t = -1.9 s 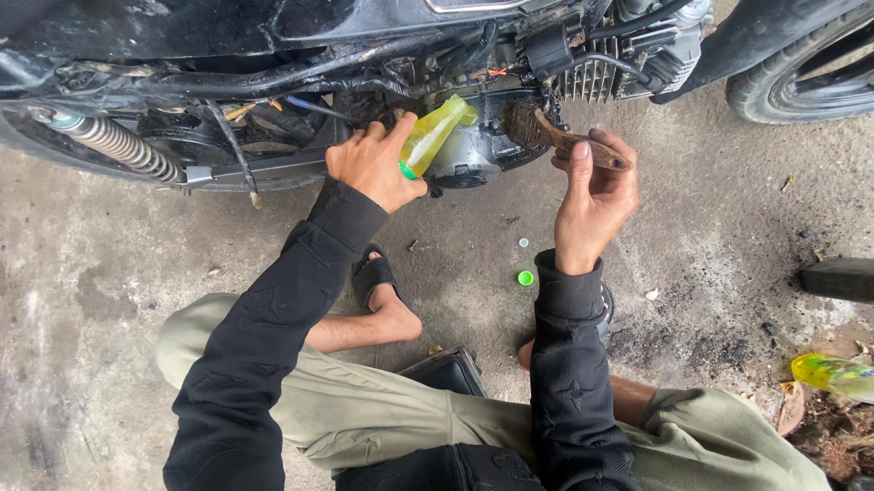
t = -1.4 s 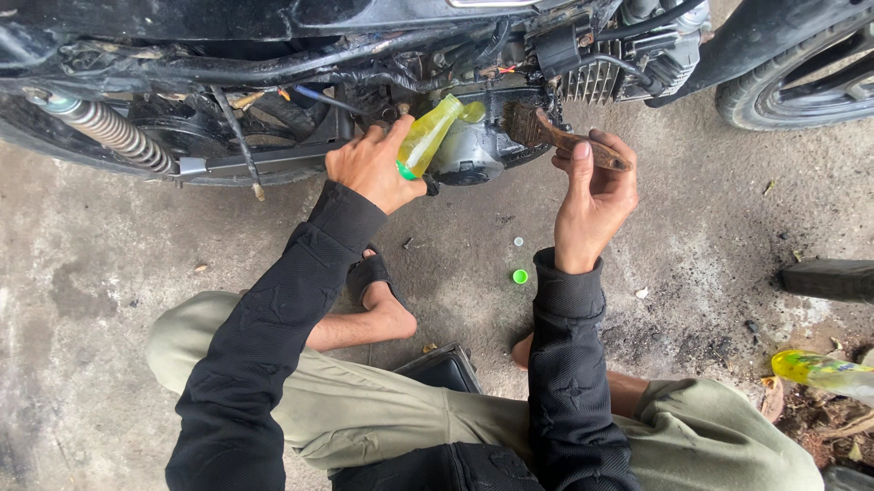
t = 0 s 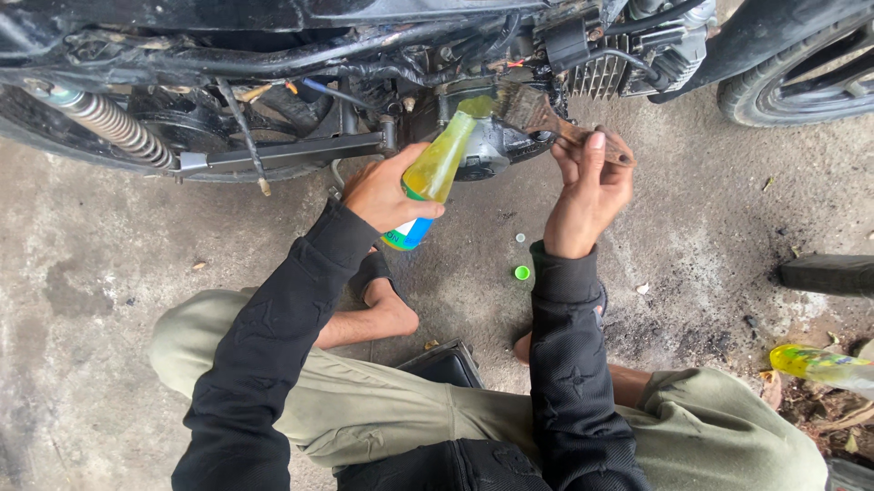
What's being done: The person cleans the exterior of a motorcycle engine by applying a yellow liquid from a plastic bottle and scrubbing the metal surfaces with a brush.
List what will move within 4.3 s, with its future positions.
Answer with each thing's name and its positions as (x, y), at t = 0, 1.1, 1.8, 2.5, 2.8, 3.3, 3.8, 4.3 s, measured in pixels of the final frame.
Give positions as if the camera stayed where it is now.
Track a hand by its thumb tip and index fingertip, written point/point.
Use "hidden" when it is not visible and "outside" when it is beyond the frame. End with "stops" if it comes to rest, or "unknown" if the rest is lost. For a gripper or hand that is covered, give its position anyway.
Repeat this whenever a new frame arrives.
plastic bottle of yellow liquid with blue label: (429, 181) (392, 265) (403, 279) (403, 283) (415, 285) (421, 291) (423, 290) (416, 293)
wooden-handled paintbrush: (561, 127) (656, 139) (599, 128) (599, 121) (599, 126) (593, 129) (612, 131) (577, 153)
left hand: (442, 212)/(435, 149) (411, 283)/(387, 232) (427, 299)/(398, 246) (418, 307)/(395, 255) (429, 311)/(408, 258) (433, 318)/(414, 265) (437, 315)/(414, 263) (432, 316)/(405, 268)
right hand: (600, 138)/(598, 130) (699, 151)/(703, 144) (593, 148)/(609, 138) (589, 141)/(614, 132) (583, 148)/(606, 140) (586, 151)/(602, 136) (603, 146)/(620, 134) (588, 159)/(609, 148)

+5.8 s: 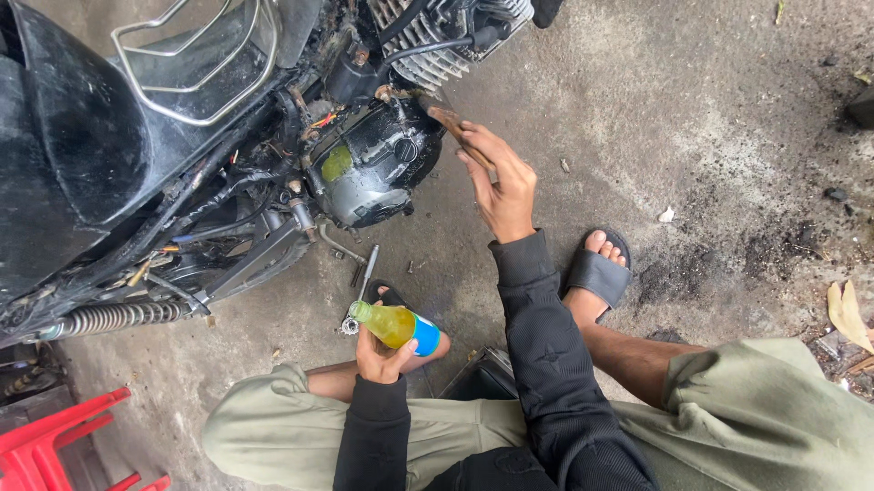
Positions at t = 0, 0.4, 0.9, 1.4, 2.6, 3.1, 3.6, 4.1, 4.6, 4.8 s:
wooden-handled paintbrush: (456, 130) (456, 109) (452, 97) (391, 132) (478, 76) (476, 70) (471, 78) (489, 87) (495, 96) (485, 98)
right hand: (461, 151)/(462, 135) (474, 123)/(477, 104) (461, 104)/(468, 85) (395, 130)/(408, 106) (494, 49)/(497, 62) (495, 41)/(501, 48) (493, 54)/(494, 61) (517, 63)/(514, 69) (516, 68)/(522, 82) (511, 76)/(512, 71)

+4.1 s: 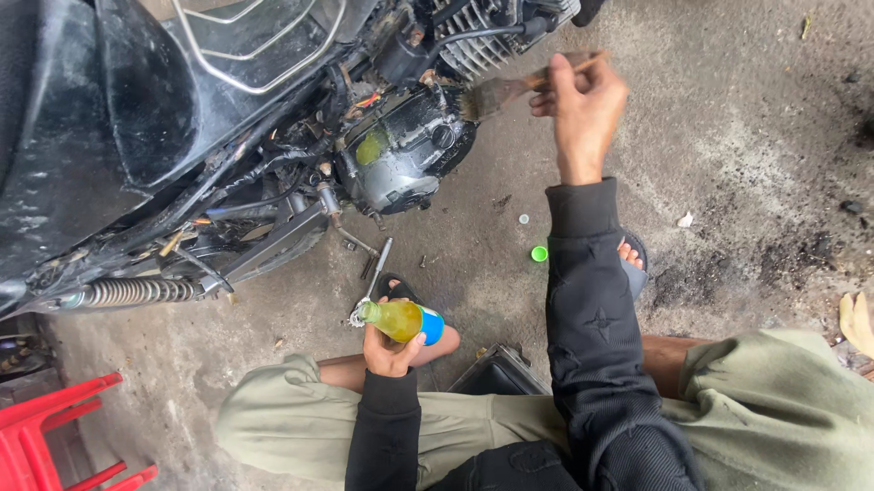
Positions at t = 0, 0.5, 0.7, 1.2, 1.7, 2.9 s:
wooden-handled paintbrush: (530, 83) (536, 92) (531, 92) (390, 118) (548, 93) (539, 82)
right hand: (560, 61)/(556, 67) (561, 65)/(565, 80) (560, 71)/(560, 67) (386, 101)/(397, 94) (585, 70)/(585, 78) (562, 70)/(571, 58)

